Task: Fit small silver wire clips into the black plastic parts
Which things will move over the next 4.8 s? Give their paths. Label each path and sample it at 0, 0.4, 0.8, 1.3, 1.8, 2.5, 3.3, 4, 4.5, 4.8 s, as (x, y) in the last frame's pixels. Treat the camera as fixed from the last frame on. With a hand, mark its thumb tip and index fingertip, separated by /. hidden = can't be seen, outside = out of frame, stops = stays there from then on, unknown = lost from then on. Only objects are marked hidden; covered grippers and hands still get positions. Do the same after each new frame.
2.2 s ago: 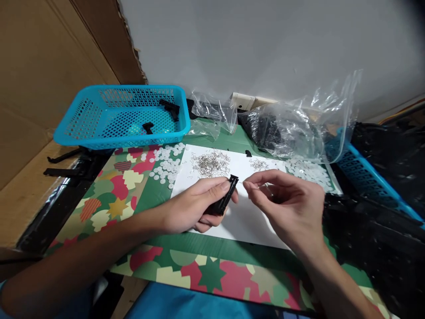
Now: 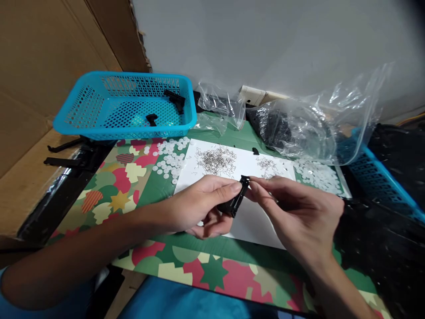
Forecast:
black plastic part: (236, 197) (234, 197) (233, 197) (240, 192) (233, 187) (231, 189) (231, 190) (229, 186) (227, 183) (227, 182)
thin metal pick tool: hidden hidden hidden hidden hidden (251, 179) (252, 181) (299, 154) (270, 155) (269, 157)
left hand: (244, 183)/(253, 202) (244, 185)/(245, 207) (240, 185)/(248, 207) (241, 183)/(241, 200) (233, 194)/(243, 181) (232, 196)/(241, 185) (230, 197)/(246, 185) (231, 190)/(241, 181) (230, 184)/(244, 178) (231, 184)/(245, 174)
right hand: (252, 190)/(251, 185) (251, 192)/(252, 193) (254, 193)/(249, 180) (256, 195)/(250, 183) (276, 177)/(262, 170) (258, 167)/(253, 175) (255, 171)/(252, 181) (290, 157)/(277, 161) (262, 156)/(260, 160) (266, 156)/(264, 162)

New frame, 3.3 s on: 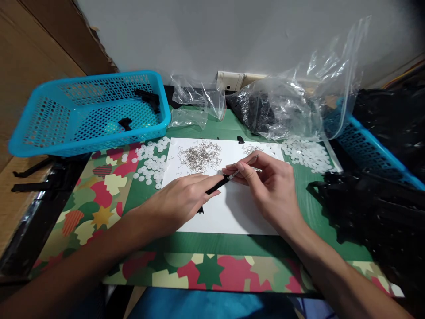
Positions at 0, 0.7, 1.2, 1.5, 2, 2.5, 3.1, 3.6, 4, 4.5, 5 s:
black plastic part: (217, 185) (214, 182) (209, 179) (209, 179) (212, 169) (208, 169) (208, 173) (204, 169) (204, 164) (221, 168) (217, 168)
thin metal pick tool: (234, 173) (278, 137) (254, 142) (253, 144) (244, 160) (242, 163) (239, 167) (240, 178) (240, 190) (242, 210) (242, 216)
small silver wire clip: hidden hidden hidden hidden hidden hidden hidden (217, 169) (213, 167) (223, 181) (219, 185)
left hand: (216, 193)/(232, 177) (215, 186)/(226, 174) (212, 180)/(227, 171) (212, 181)/(227, 167) (209, 177)/(224, 176) (215, 176)/(224, 171) (211, 181)/(218, 185) (212, 174)/(218, 179) (211, 170)/(218, 170) (218, 186)/(210, 141) (217, 190)/(211, 144)
right hand: (236, 162)/(235, 173) (269, 142)/(259, 148) (247, 144)/(246, 149) (249, 144)/(249, 150) (242, 163)/(239, 164) (234, 176)/(230, 179) (240, 170)/(230, 172) (221, 171)/(221, 174) (218, 168)/(218, 169) (235, 184)/(225, 188) (233, 190)/(222, 191)

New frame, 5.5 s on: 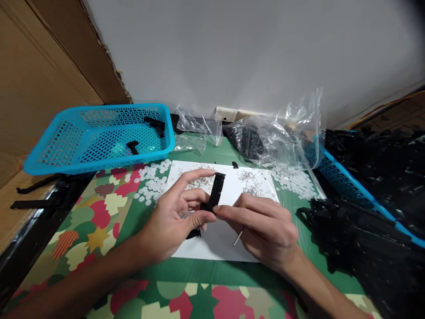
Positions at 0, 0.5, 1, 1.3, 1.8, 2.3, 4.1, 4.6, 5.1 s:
black plastic part: (214, 193) (220, 201) (215, 202) (217, 205) (213, 211) (213, 212) hidden hidden hidden
black plastic part: (193, 234) (193, 234) (193, 234) (193, 234) (193, 234) (193, 234) (182, 231) (193, 226) (206, 221)
thin metal pick tool: (238, 236) (241, 228) (228, 202) (234, 195) (224, 196) (225, 198) hidden hidden hidden
left hand: (217, 213)/(212, 173) (215, 203)/(216, 184) (212, 207)/(214, 200) (212, 212)/(213, 208) (211, 215)/(209, 217) (210, 214)/(207, 221) (190, 227)/(186, 217) unknown
right hand: (228, 212)/(216, 211) (235, 204)/(224, 204) (232, 204)/(223, 199) (234, 192)/(223, 188) (220, 196)/(219, 201) (220, 201)/(216, 210) (420, 271)/(415, 274) outside/(415, 230) (269, 210)/(263, 209)

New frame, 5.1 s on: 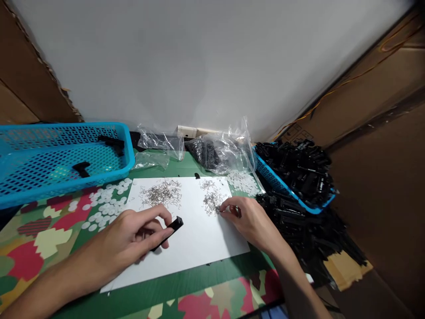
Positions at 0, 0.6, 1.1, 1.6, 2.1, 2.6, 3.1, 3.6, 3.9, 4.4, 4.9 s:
black plastic part: (169, 232) (174, 221) (177, 221) (173, 221) (172, 219) (174, 218) (172, 218) (168, 219) (171, 222) (175, 222) (167, 219)
small silver wire clip: hidden hidden hidden hidden (191, 216) (180, 221) (182, 220) (183, 221) (188, 216) (190, 215) (185, 217)
left hand: (173, 228)/(170, 227) (179, 217)/(181, 213) (181, 218)/(184, 212) (179, 216)/(182, 211) (177, 214)/(181, 210) (183, 220)/(184, 219) (183, 220)/(182, 225) (183, 219)/(181, 227) (182, 221)/(181, 221) (184, 220)/(187, 218) (186, 219)/(182, 225)
right hand: (226, 211)/(222, 211) (228, 205)/(226, 207) (223, 205)/(223, 209) (202, 208)/(202, 212) (191, 212)/(192, 214) (183, 220)/(180, 218) (186, 219)/(183, 218) (190, 220)/(193, 231) (193, 221)/(192, 229) (202, 205)/(201, 207) (184, 219)/(188, 219)

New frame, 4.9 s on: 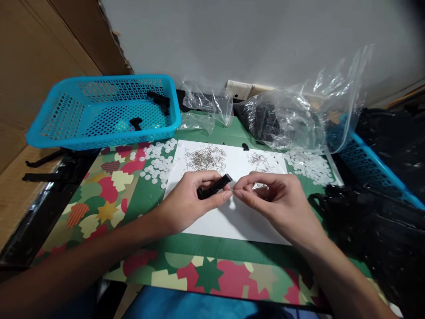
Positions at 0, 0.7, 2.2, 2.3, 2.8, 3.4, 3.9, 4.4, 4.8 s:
black plastic part: (214, 187) (215, 185) (221, 185) (221, 186) (220, 182) (224, 197) (223, 187) (228, 187) (225, 192)
thin metal pick tool: hidden hidden hidden hidden hidden hidden hidden (242, 176) (231, 187)
left hand: (234, 192)/(227, 196) (233, 188)/(221, 196) (226, 181)/(227, 186) (227, 182)/(227, 188) (222, 176)/(224, 187) (230, 183)/(233, 207) (222, 193)/(225, 184) (221, 194)/(222, 193) (222, 194)/(218, 199)
right hand: (233, 192)/(235, 192) (243, 193)/(232, 196) (239, 207)/(222, 200) (242, 207)/(221, 201) (233, 206)/(225, 190) (242, 206)/(228, 204) (243, 191)/(231, 186) (250, 174)/(243, 176) (236, 176)/(232, 185)

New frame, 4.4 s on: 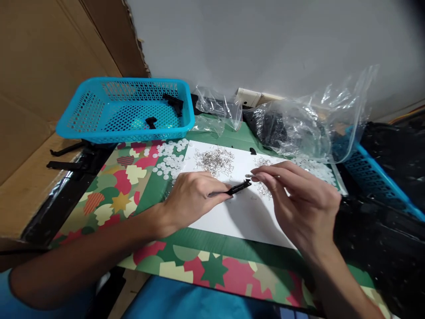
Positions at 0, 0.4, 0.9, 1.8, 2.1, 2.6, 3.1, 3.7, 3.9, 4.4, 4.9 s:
black plastic part: (236, 188) (233, 192) (232, 192) (233, 193) (237, 190) (246, 207) (209, 143) (222, 164) (220, 162) (227, 170) (233, 180)
thin metal pick tool: (252, 176) (241, 187) (241, 188) (246, 186) (259, 181) hidden hidden (248, 172) (255, 175) hidden hidden
left hand: (229, 194)/(230, 193) (230, 194)/(225, 199) (228, 192)/(229, 195) (228, 192)/(228, 198) (231, 194)/(232, 194) (235, 220)/(248, 219) (218, 164)/(213, 159) (235, 184)/(232, 187) (232, 180)/(230, 183) (240, 186)/(235, 190) (246, 190)/(227, 190)
right hand: (261, 175)/(253, 177) (247, 176)/(241, 185) (246, 178)/(241, 187) (244, 180)/(239, 192) (275, 166)/(259, 175) (235, 174)/(237, 178) (236, 179)/(235, 182) (237, 180)/(241, 189) (240, 180)/(236, 185) (240, 181)/(239, 186) (245, 174)/(242, 179)

